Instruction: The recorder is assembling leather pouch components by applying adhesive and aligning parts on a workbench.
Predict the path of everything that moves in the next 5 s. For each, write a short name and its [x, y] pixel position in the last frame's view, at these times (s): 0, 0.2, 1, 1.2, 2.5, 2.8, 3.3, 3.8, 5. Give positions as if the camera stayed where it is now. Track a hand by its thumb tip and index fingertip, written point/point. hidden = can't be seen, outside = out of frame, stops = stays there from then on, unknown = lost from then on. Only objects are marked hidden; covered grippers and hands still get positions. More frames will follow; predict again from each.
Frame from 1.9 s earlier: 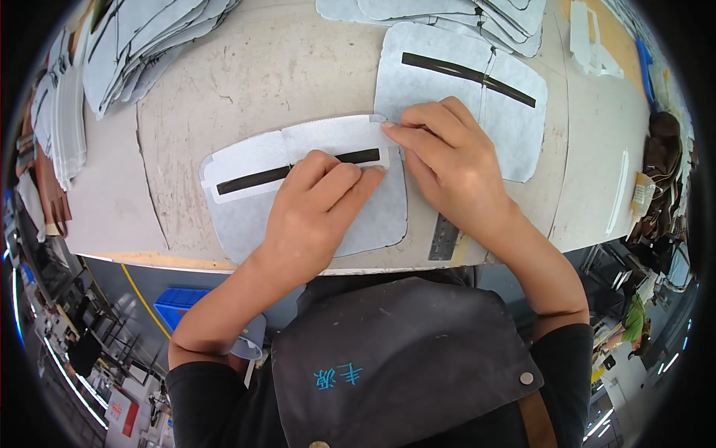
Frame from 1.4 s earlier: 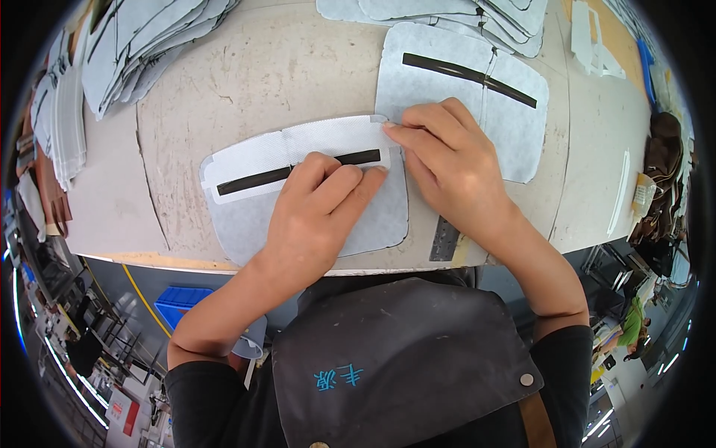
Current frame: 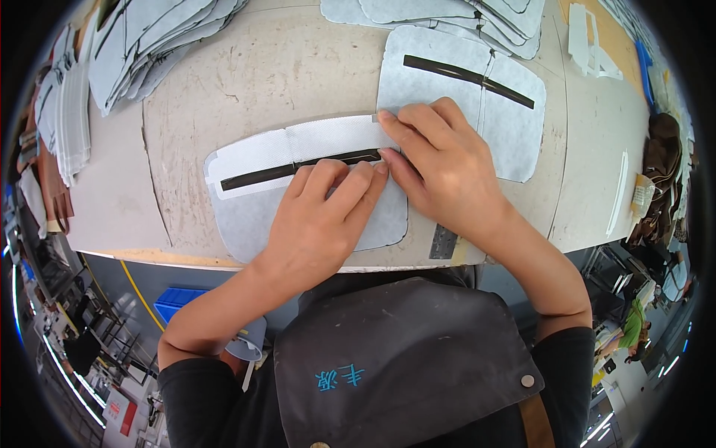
left hand: [355, 210]/[380, 168] [355, 211]/[377, 174] [353, 184]/[373, 161] [345, 170]/[365, 141] [354, 210]/[373, 167] [354, 210]/[378, 179] [353, 131]/[349, 120] [348, 167]/[366, 136] [365, 173]/[380, 132]
right hand: [397, 152]/[389, 120] [392, 155]/[388, 121] [406, 156]/[386, 127] [412, 154]/[381, 123] [402, 149]/[382, 124] [401, 156]/[387, 121] [406, 172]/[410, 113] [396, 181]/[385, 125] [392, 177]/[385, 129]

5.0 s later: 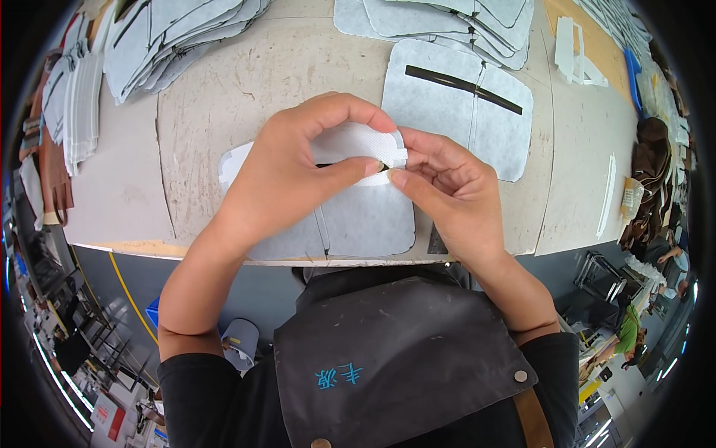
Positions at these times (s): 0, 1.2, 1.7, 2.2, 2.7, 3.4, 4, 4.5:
grey zipper panel with white reinforcement strip: [319, 193] hidden [318, 192] [317, 189] [331, 185] outside outside outside
grey panel with black zipper: [459, 109] [459, 109] [459, 109] [459, 109] [459, 109] [459, 109] [464, 121] [463, 181]

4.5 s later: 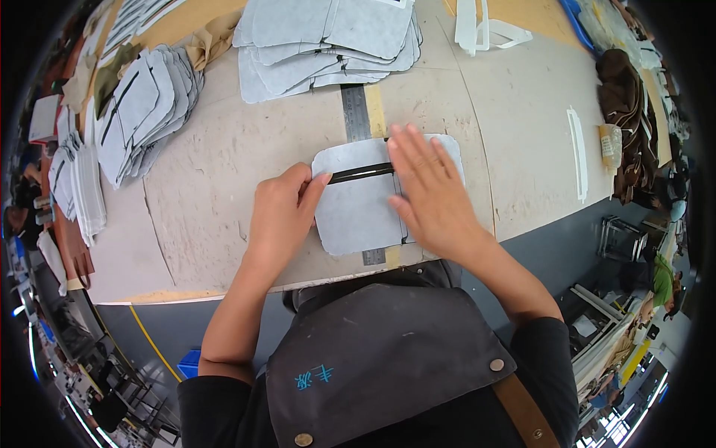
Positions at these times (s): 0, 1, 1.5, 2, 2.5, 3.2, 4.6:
grey panel with black zipper: [387, 194] [374, 199] [371, 198] [379, 197] [372, 200] [374, 200] [364, 186]
left hand: [322, 177]/[310, 196] [310, 195]/[294, 204] [337, 207]/[341, 175] [313, 172]/[304, 160] [314, 179]/[301, 151] [353, 233]/[337, 171] [341, 226]/[343, 156]
right hand: [402, 188]/[402, 140] [386, 215]/[383, 164] [364, 221]/[365, 173] [368, 226]/[364, 176] [379, 222]/[377, 169] [382, 222]/[379, 170] [475, 204]/[489, 164]

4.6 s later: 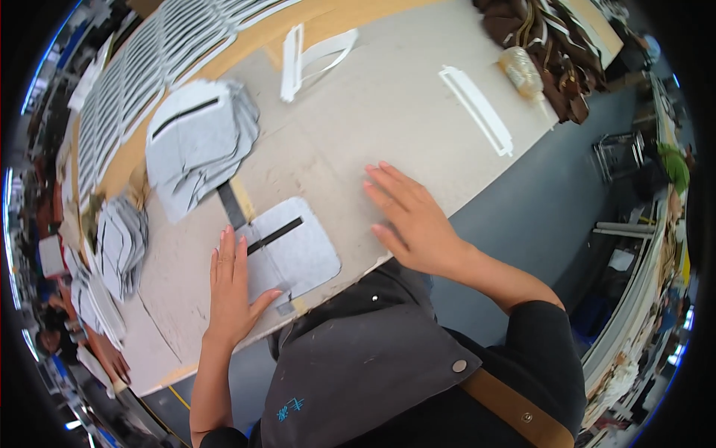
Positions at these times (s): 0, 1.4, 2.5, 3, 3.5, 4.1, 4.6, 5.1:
white slotted reinforcement strip: [478, 109] [480, 111] [470, 96] [340, 194] [265, 266] [265, 235] stops
left hand: [279, 288]/[253, 236] [489, 169]/[491, 147] [467, 111]/[460, 109] [265, 217]/[261, 220] [236, 286]/[234, 288] [235, 255]/[229, 258] stops
right hand: [379, 226]/[374, 183] [520, 160]/[501, 153] [520, 141]/[516, 124] [394, 167]/[393, 168] [326, 233]/[334, 231] [322, 197]/[331, 198] stops

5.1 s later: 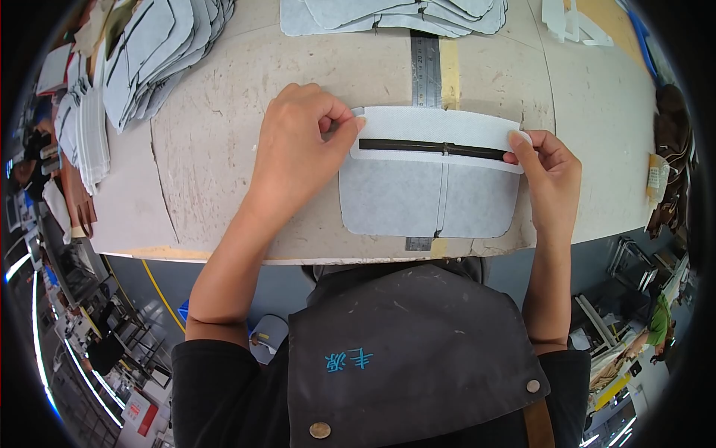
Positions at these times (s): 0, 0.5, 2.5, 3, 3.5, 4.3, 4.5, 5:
white slotted reinforcement strip: [440, 133] [441, 134] [427, 132] [427, 131] [424, 132] [433, 136] stops
left hand: [354, 124]/[341, 124] [353, 123]/[342, 124] [329, 151]/[336, 147] [329, 149]/[336, 146] unknown
right hand: [511, 134]/[510, 139] [511, 134]/[510, 139] [504, 139]/[510, 145] [501, 138]/[509, 145] [520, 153]/[519, 139] [518, 169]/[523, 149] stops

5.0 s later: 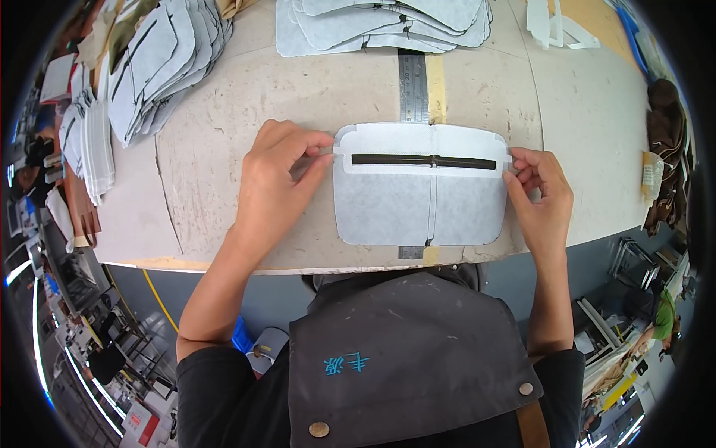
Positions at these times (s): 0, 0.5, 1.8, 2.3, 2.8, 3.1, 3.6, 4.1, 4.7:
white slotted reinforcement strip: [425, 148] [419, 148] [321, 153] [272, 167] [254, 126] [236, 130] stops
left hand: [323, 159]/[326, 145] [334, 155]/[340, 146] [265, 170]/[264, 159] [194, 184]/[192, 175] [194, 163]/[188, 157] [285, 141]/[285, 116] [346, 142]/[336, 146] [310, 139]/[312, 149] [351, 132]/[345, 140]
right hand: [509, 176]/[513, 154] [501, 176]/[506, 152] [499, 172]/[505, 153] [507, 171]/[513, 153] [516, 168]/[519, 151] [495, 155]/[508, 141] [498, 150]/[499, 167] [509, 154]/[502, 176] [471, 170]/[485, 124]

